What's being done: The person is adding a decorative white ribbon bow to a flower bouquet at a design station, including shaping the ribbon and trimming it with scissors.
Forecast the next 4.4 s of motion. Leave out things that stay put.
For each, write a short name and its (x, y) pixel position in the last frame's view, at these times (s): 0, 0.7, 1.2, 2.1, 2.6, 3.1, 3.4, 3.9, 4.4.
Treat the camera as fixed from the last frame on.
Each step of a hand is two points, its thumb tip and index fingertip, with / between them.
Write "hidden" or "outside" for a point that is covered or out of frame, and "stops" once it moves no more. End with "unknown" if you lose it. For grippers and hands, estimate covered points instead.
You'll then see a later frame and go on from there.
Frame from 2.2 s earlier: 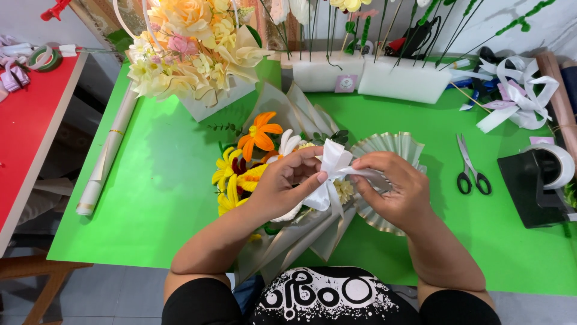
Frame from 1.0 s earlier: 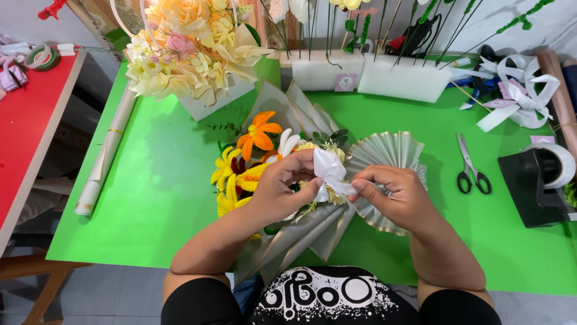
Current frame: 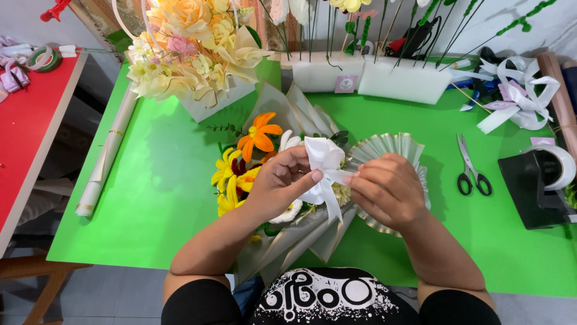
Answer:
white ribbon bow: (324, 172) (328, 172) (328, 175) (327, 177) (323, 172) (323, 175) (320, 175) (334, 174) (334, 179)
left hand: (322, 175)/(323, 154) (323, 178)/(322, 159) (323, 180)/(319, 165) (321, 185)/(320, 163) (317, 181)/(316, 159) (319, 182)/(318, 159) (317, 183)/(315, 156) (327, 185)/(330, 167) (328, 189)/(331, 168)
right hand: (344, 180)/(349, 181) (343, 211)/(346, 154) (351, 189)/(348, 156) (344, 184)/(343, 159) (347, 180)/(344, 177) (350, 184)/(349, 175) (347, 192)/(345, 190) (344, 185)/(343, 175) (342, 182)/(344, 178)

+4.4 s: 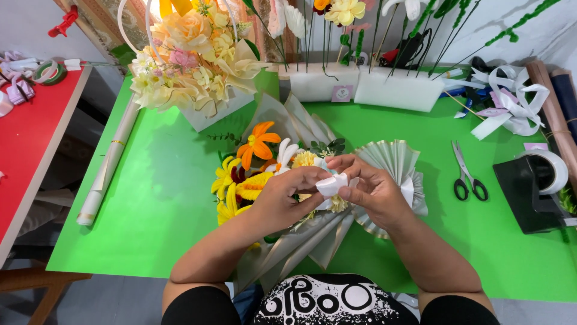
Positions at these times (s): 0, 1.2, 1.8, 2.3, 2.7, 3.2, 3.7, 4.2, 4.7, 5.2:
white ribbon bow: (331, 186) (326, 192) (328, 199) (332, 199) (326, 196) (328, 195) (340, 189) (344, 200) (341, 208) (337, 210)
left hand: (325, 195)/(328, 175) (315, 184)/(322, 173) (320, 193)/(329, 180) (323, 195)/(328, 180) (318, 186)/(324, 176) (317, 184)/(323, 174) (332, 204)/(331, 168) (336, 206)/(338, 177) (334, 216)/(337, 186) (330, 216)/(333, 186)
right hand: (339, 188)/(341, 185) (334, 198)/(330, 193) (334, 202)/(329, 201) (334, 197)/(328, 195) (335, 199)/(329, 191) (333, 207)/(344, 161) (345, 194)/(355, 160) (501, 177)/(514, 157) (561, 184)/(576, 176) (562, 179)/(576, 171)

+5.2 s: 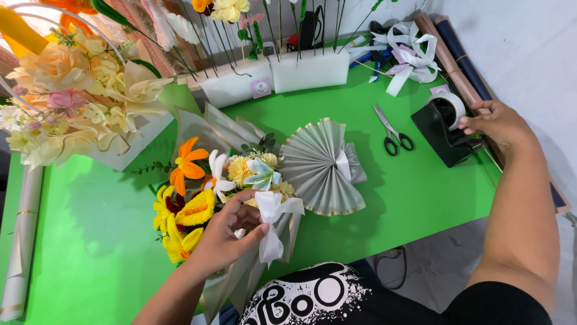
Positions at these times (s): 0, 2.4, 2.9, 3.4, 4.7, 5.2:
white ribbon bow: (271, 219) (227, 214) (226, 198) (249, 249) (261, 224) (260, 218)
strip of clear tape: hidden hidden hidden (453, 174) (352, 127) (353, 136)
left hand: (266, 228)/(262, 197) (215, 221)/(210, 189) (220, 203)/(212, 170) (234, 237)/(252, 233) (239, 237)/(262, 244) (263, 242)/(266, 233)

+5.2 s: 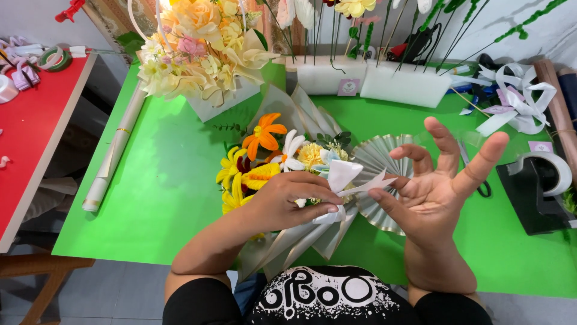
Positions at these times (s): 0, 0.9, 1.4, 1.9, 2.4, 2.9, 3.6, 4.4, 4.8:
white ribbon bow: (340, 188) (326, 181) (318, 173) (328, 186) (339, 186) (343, 185) (337, 181) (318, 162) (322, 162)
strip of clear tape: (467, 139) (452, 132) (439, 119) (506, 112) (438, 134) (445, 134) (512, 139) (438, 126) (438, 119)
left hand: (336, 211)/(342, 203) (325, 188)/(328, 180) (319, 176)/(316, 175) (321, 195)/(332, 200) (339, 209)/(316, 199) (336, 199)/(336, 165) (330, 194)/(336, 183) (309, 167)/(308, 167) (314, 169)/(324, 148)
right hand: (375, 191)/(498, 142) (369, 183)/(481, 132) (367, 176)/(457, 113) (432, 158)/(536, 104) (356, 187)/(464, 138) (357, 181)/(473, 137) (389, 178)/(543, 157) (370, 171)/(466, 127) (367, 168)/(464, 119)

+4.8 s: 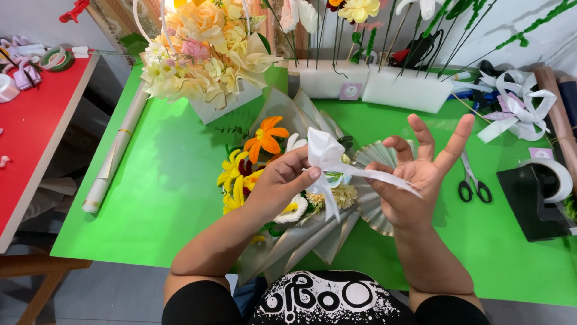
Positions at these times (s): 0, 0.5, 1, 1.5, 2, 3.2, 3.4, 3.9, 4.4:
white ribbon bow: (325, 165) (317, 150) (322, 160) (329, 168) (330, 169) (308, 147) (314, 147) (322, 149) (296, 130)
strip of clear tape: (441, 125) (460, 104) (408, 166) (345, 172) (355, 165) (331, 169) (332, 175) (336, 178) (335, 189)
left hand: (316, 172)/(326, 151) (316, 163)/(321, 152) (315, 159)/(325, 145) (324, 173)/(319, 141) (321, 172)/(320, 141) (321, 181)/(320, 181) (327, 185)/(326, 182) (333, 194)/(334, 187) (315, 178)/(309, 158)
right hand: (370, 172)/(467, 124) (411, 158)/(470, 89) (412, 189)/(405, 180) (345, 189)/(348, 172) (358, 181)/(370, 149) (358, 172)/(345, 149) (358, 166)/(349, 151) (362, 164)/(356, 154) (351, 197)/(345, 197)

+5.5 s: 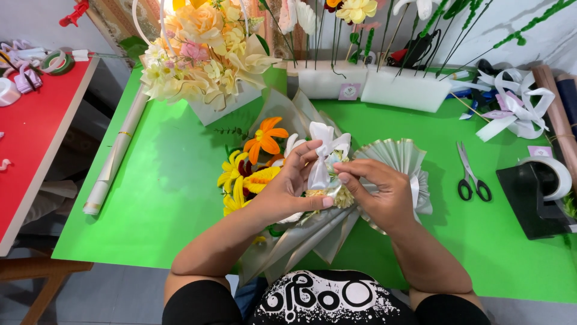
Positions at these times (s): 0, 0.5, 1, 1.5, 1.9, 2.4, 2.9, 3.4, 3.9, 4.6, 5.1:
white ribbon bow: (325, 153) (335, 164) (336, 166) (339, 166) (339, 166) (336, 165) (336, 163) (335, 163) stops
strip of clear tape: (333, 188) (338, 177) hidden hidden hidden hidden hidden hidden hidden hidden hidden
left hand: (334, 205)/(322, 142) (335, 215)/(335, 153) (334, 218)/(336, 155) (334, 221)/(338, 157) (336, 216)/(337, 155) (334, 217)/(335, 154) (333, 215)/(335, 152) (333, 216)/(334, 152) (333, 220)/(335, 153) (333, 219)/(331, 150) (333, 216)/(331, 150)
right hand: (337, 177)/(337, 166) (342, 178)/(343, 171) (345, 181)/(347, 171) (342, 186)/(340, 177) (334, 187)/(334, 178) (334, 186)/(336, 178) (333, 186)/(336, 180) (334, 186)/(338, 181) (331, 195)/(334, 179) stops

